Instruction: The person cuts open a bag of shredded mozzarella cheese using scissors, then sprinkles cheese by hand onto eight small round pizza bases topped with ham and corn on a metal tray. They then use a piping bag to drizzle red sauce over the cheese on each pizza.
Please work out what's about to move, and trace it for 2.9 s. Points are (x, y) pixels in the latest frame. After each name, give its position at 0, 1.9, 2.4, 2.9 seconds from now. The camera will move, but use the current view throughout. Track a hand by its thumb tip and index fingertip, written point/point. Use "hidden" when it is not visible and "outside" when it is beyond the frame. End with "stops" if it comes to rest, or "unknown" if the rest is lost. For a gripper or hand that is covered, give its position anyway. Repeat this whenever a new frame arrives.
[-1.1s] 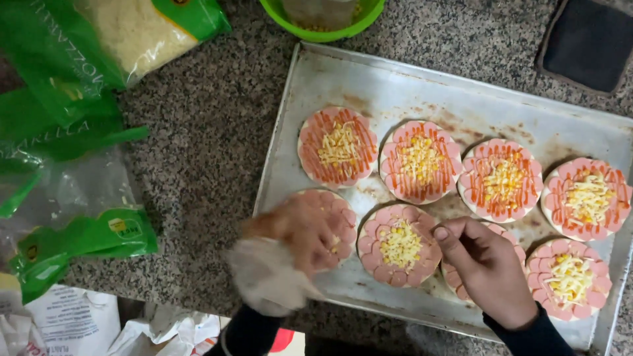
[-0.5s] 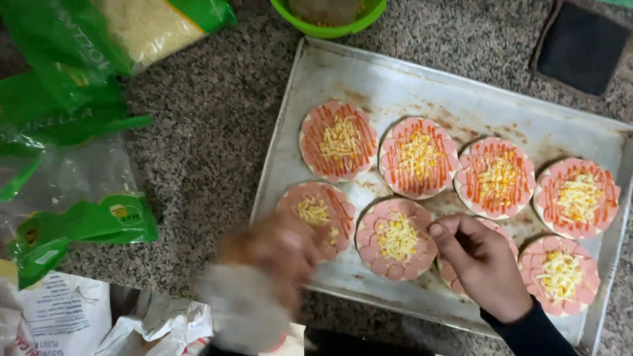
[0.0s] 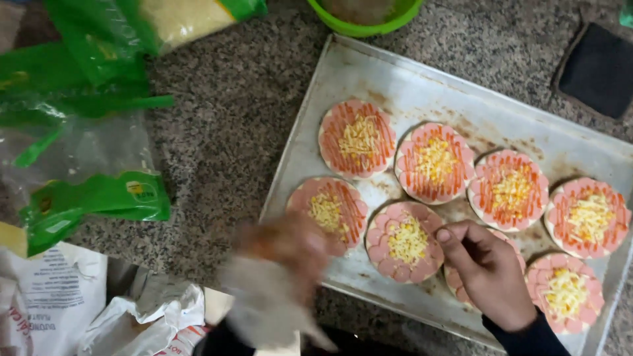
plastic piping bag of red sauce: (265, 275) (255, 280) (359, 279) (406, 260)
left hand: (303, 239)/(298, 263) (275, 261)/(274, 267) (398, 244)/(410, 288) (454, 229)/(438, 265)
right hand: (444, 235)/(439, 246) (425, 231)/(425, 244) (486, 255)/(479, 267) (515, 279)/(506, 293)

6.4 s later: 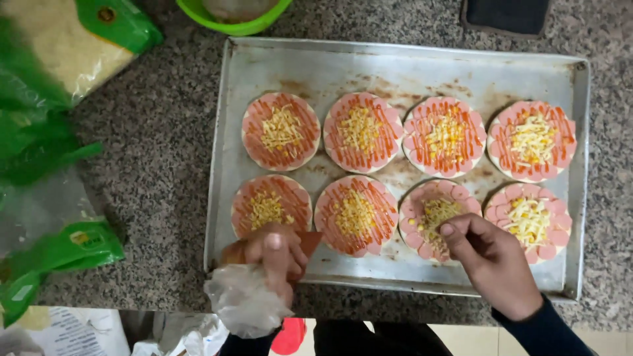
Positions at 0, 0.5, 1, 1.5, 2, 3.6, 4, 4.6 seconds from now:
plastic piping bag of red sauce: (252, 278) (406, 259) (397, 238) (364, 249) (345, 245) (373, 278) (335, 260) (542, 267)
left hand: (270, 265)/(289, 275) (445, 225)/(453, 270) (478, 230)/(472, 236) (437, 224)/(434, 241) (425, 227)/(413, 247) (423, 240)/(394, 256) (312, 251)/(332, 274) (580, 228)/(575, 278)
right hand: (447, 233)/(443, 242) (513, 242)/(506, 251) (538, 260)/(524, 266) (530, 253)/(518, 260) (524, 252)/(510, 257) (506, 252)/(504, 266) (504, 254)/(500, 266) (599, 256)/(592, 265)

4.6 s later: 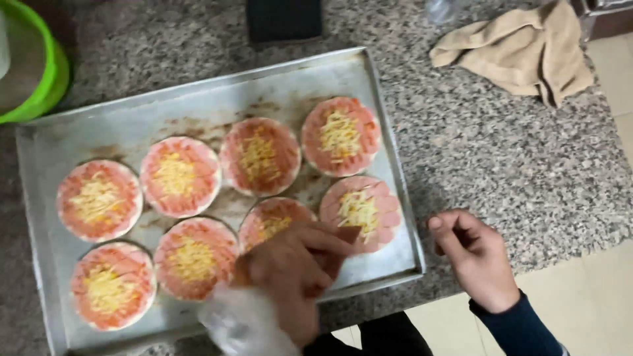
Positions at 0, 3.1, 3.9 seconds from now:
plastic piping bag of red sauce: (259, 295) (258, 281) (283, 286)
left hand: (280, 247)/(321, 285) (320, 249)/(312, 266) (255, 319)/(267, 322)
right hand: (435, 223)/(434, 233) (426, 235)/(426, 249) (418, 238)/(414, 245)

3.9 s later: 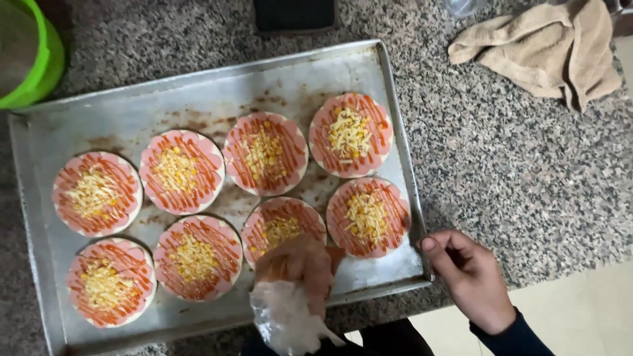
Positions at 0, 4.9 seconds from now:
metal baking tray of mini pizzas: (220, 198) (323, 304)
right hand: (428, 246)/(423, 253) outside

